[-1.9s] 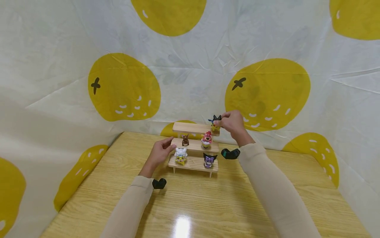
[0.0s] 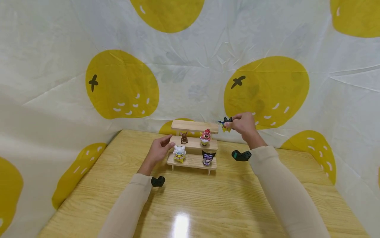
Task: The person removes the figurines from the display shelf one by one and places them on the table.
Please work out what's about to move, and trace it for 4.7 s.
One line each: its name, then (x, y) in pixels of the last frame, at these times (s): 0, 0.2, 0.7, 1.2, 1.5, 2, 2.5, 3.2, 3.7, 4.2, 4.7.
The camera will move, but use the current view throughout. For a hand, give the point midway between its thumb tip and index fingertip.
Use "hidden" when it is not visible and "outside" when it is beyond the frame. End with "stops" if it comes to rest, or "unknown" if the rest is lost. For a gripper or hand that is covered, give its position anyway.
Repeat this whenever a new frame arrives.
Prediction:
yellow figurine with black hat: (227, 124) (228, 125) (230, 128) (232, 130) (233, 131) (236, 133) (236, 136) (237, 139) (236, 142) stops
right hand: (231, 124) (232, 125) (235, 128) (237, 129) (238, 130) (240, 132) (241, 135) (241, 138) (241, 142) stops

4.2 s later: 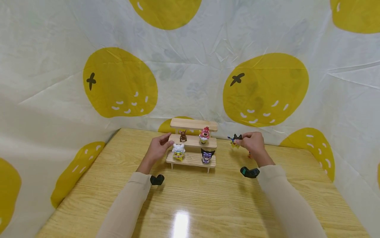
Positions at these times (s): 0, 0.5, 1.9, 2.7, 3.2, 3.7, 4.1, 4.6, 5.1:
yellow figurine with black hat: (236, 141) (236, 142) (235, 146) (233, 147) stops
right hand: (241, 141) (241, 141) (240, 147) (239, 148) stops

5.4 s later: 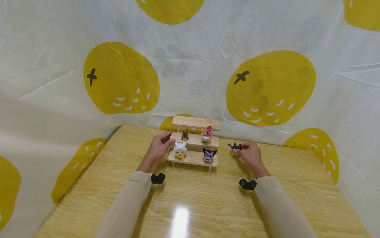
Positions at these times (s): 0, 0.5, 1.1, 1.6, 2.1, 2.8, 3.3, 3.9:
pink bear figurine: (207, 134) (207, 134) (207, 134) (207, 134) (207, 134) (206, 135) (206, 135) (216, 134)
right hand: (240, 150) (240, 150) (241, 145) (237, 139) (223, 137) (212, 134) (209, 132) (219, 131)

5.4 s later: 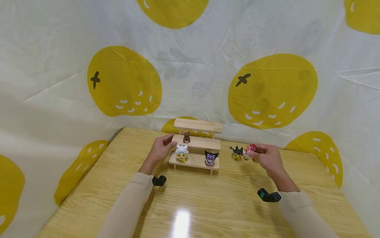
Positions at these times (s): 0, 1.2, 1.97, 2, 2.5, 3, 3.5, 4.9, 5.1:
pink bear figurine: (249, 152) (255, 156) (257, 158) (257, 158) (258, 159) (259, 160) stops
right hand: (253, 149) (258, 154) (262, 156) (262, 156) (262, 157) (263, 158) stops

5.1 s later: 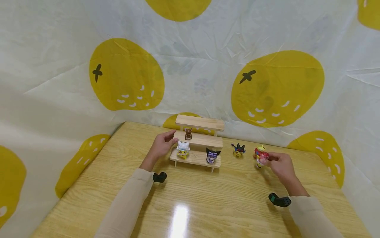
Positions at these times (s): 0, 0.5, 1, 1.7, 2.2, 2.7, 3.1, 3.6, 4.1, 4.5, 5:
right hand: (267, 157) (267, 158) (268, 159) (268, 160) (266, 161) (267, 161) (267, 161) (272, 158) (279, 149) (265, 146) (248, 142)

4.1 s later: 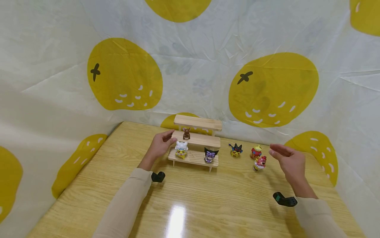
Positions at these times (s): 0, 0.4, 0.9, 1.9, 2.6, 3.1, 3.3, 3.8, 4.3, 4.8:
right hand: (275, 148) (261, 146) (245, 142) (221, 135) (212, 133) (205, 133) (204, 133) (197, 133) (194, 130) (191, 130)

